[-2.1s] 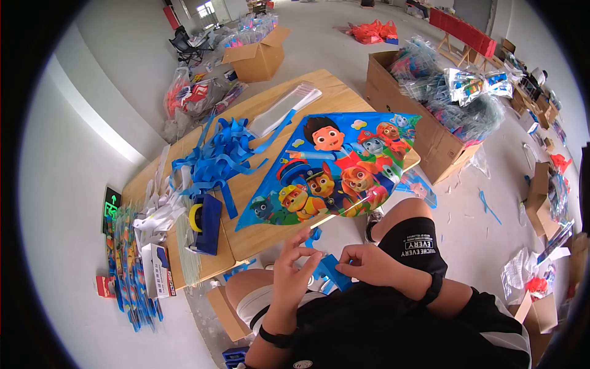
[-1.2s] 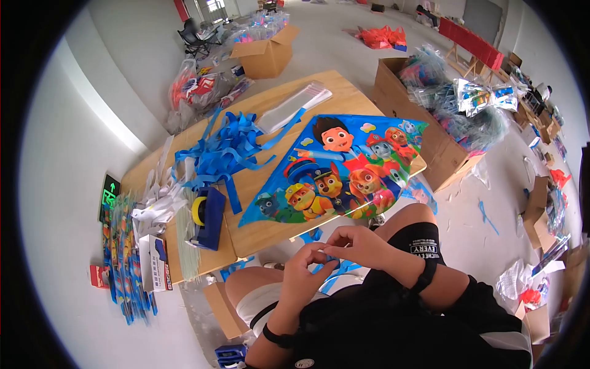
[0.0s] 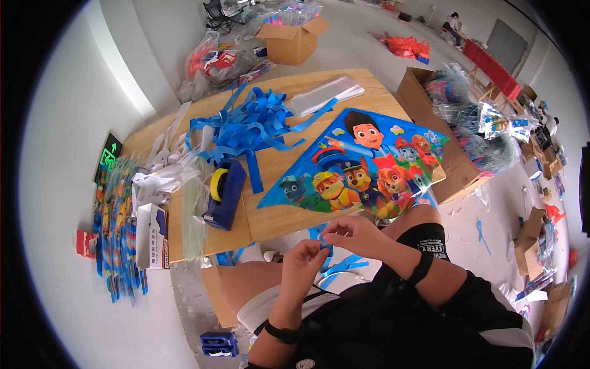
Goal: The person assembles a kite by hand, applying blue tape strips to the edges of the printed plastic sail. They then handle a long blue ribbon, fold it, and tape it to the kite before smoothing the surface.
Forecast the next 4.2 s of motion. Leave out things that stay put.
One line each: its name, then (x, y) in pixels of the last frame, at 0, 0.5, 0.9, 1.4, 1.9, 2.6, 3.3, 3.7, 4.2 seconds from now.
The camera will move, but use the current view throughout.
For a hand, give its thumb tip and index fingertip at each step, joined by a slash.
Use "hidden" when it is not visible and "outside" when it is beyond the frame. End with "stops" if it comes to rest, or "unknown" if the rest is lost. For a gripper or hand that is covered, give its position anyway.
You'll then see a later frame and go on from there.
blue ribbon strip: (326, 246) (305, 230) (276, 220) (271, 214) (274, 214) (277, 210) (276, 211) (273, 212) (271, 218)
left hand: (327, 252)/(325, 247) (311, 241)/(310, 237) (295, 237)/(295, 237) (291, 240)/(294, 242) (286, 240)/(290, 245) stops
right hand: (328, 238)/(327, 235) (305, 215)/(305, 211) (279, 202)/(280, 200) (276, 198)/(278, 197) (274, 200)/(277, 197) (273, 200)/(277, 198) (274, 200)/(277, 198) (273, 197)/(279, 184) (280, 225)/(275, 199)

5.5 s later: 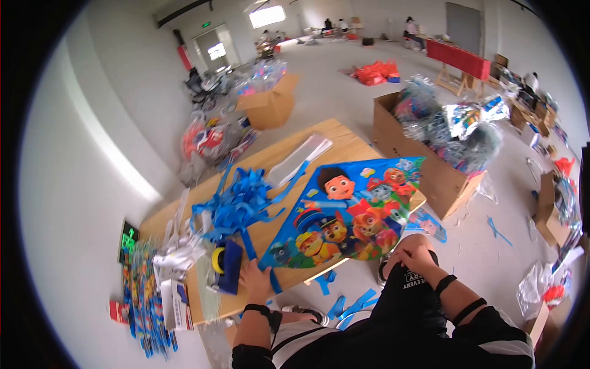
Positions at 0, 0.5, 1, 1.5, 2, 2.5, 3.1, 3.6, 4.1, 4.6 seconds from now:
printed cartoon kite sail: (341, 216) (343, 214) (339, 223) (341, 224) (337, 226) (326, 234) stops
blue ribbon strip: (275, 282) (317, 274) (317, 274) hidden hidden hidden hidden hidden hidden hidden
left hand: (265, 267)/(256, 260) (252, 257)/(246, 259) (259, 268)/(255, 261) (337, 274)/(333, 258) (330, 268)/(320, 249) (318, 274)/(308, 256) (236, 279)/(231, 275) (212, 315)/(206, 315) (256, 263)/(253, 257) (263, 225)/(261, 226)
right hand: (400, 252)/(397, 255) (414, 252)/(411, 253) (408, 251)/(406, 253) (409, 253)/(408, 255) (413, 251)/(411, 251) (412, 250)/(411, 251) (412, 249)/(410, 251) (406, 248)/(405, 252) (396, 252)/(396, 254) (398, 245)/(397, 246)

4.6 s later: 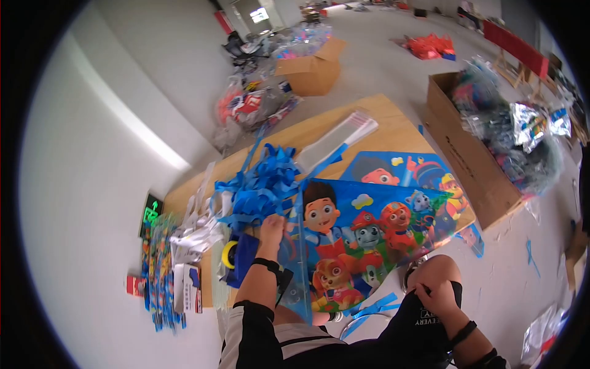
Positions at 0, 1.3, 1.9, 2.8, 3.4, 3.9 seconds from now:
blue ribbon strip: (273, 210) (321, 351) (330, 330) (360, 325) (355, 331) (355, 334)
left hand: (281, 219)/(279, 219) (327, 344)/(328, 344) (335, 344)/(329, 346) (221, 311)/(220, 307) (219, 271)/(221, 272) (207, 269)/(219, 276)
right hand: (420, 285)/(419, 285) (337, 368)/(326, 338) (332, 334)/(338, 331) (362, 326)/(365, 326) (355, 335)/(357, 333) (355, 337)/(359, 335)

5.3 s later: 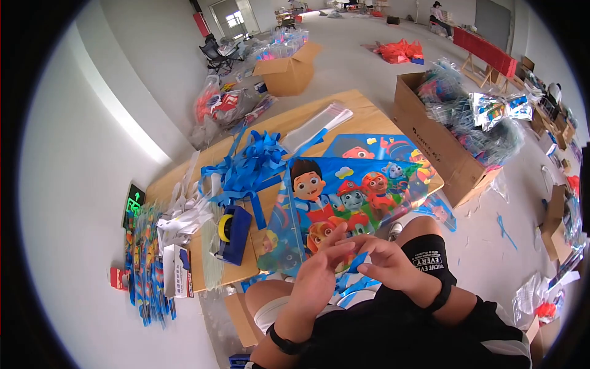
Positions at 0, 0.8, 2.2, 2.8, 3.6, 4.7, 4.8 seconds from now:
printed cartoon kite sail: (336, 207) (336, 207) (336, 207) (336, 207) (336, 207) (342, 193) (339, 191)
blue ribbon strip: (356, 264) (374, 274) (371, 269) (368, 269) (368, 273) (418, 201) (420, 191)
left hand: (333, 258)/(348, 246) (364, 260)/(357, 243) (324, 254)/(348, 248) (327, 252)/(347, 246) (358, 268)/(352, 255) (409, 172)/(404, 166) (407, 170)/(403, 170)
right hand: (357, 272)/(361, 264) (379, 282)/(380, 278) (372, 271)/(373, 270) (371, 269)/(373, 269) (371, 274)/(372, 273) (422, 201)/(421, 201) (425, 195)/(424, 195)

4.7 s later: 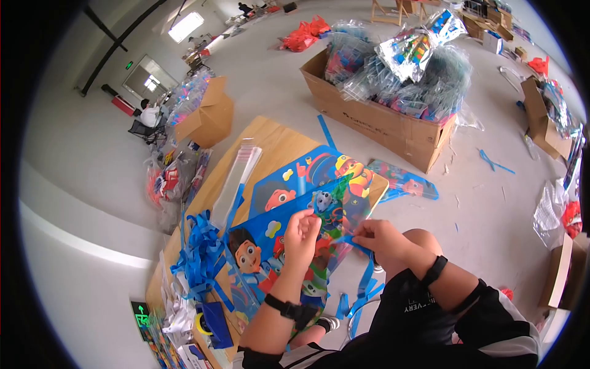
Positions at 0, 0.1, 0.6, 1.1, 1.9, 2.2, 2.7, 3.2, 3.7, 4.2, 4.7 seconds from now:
printed cartoon kite sail: (281, 249) (282, 241) (290, 234) (290, 233) (290, 234) (289, 234) (289, 234) (283, 239) (278, 258) (279, 269) (285, 243)
blue ribbon strip: (350, 242) (354, 217) (361, 181) (367, 176) (368, 172) (369, 173) (368, 173) (355, 180) (366, 218) (294, 277) (294, 277)
left hand: (320, 220)/(314, 212) (323, 210)/(323, 206) (337, 191)/(335, 194) (340, 184)/(334, 186) (342, 184)/(337, 188) (342, 184)/(337, 188) (335, 183)/(327, 184) (337, 197)/(340, 185) (306, 274)/(307, 263) (282, 330)/(274, 317) (293, 298)/(277, 282)
right hand: (355, 241)/(355, 238) (358, 228)/(359, 226) (362, 211)/(364, 213) (375, 203)/(380, 208) (375, 202)/(382, 206) (376, 202)/(381, 206) (376, 202)/(381, 206) (376, 202)/(382, 206) (393, 193)/(392, 190) (320, 292)/(306, 275) (329, 268)/(321, 249)

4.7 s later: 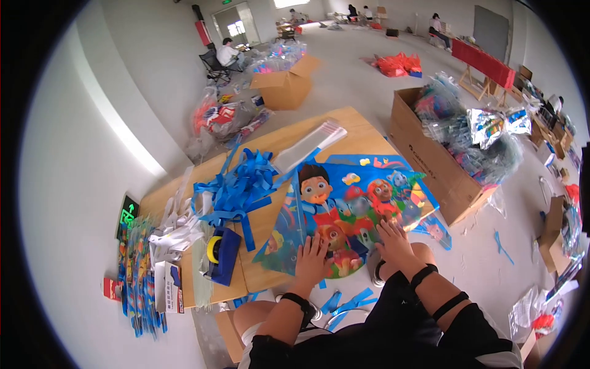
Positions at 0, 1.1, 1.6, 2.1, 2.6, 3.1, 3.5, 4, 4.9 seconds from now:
long blue ribbon strip: (247, 233) (247, 233) (247, 233) (246, 227) (244, 225) (246, 222) (250, 220) stops
left hand: (332, 260)/(326, 239) (340, 247)/(339, 227) (251, 247)/(241, 248) (252, 242)/(246, 247) (246, 244)/(248, 248) (249, 243)/(248, 252) (256, 243)/(248, 252) (262, 247)/(254, 257) (250, 242)/(253, 242)
right hand: (378, 246)/(379, 227) (395, 240)/(391, 238) (392, 240)/(389, 238) (390, 237)/(385, 236) (394, 240)/(390, 238) (395, 240)/(391, 239) (393, 240)/(389, 238) (293, 249)/(292, 248) (250, 224)/(255, 225)

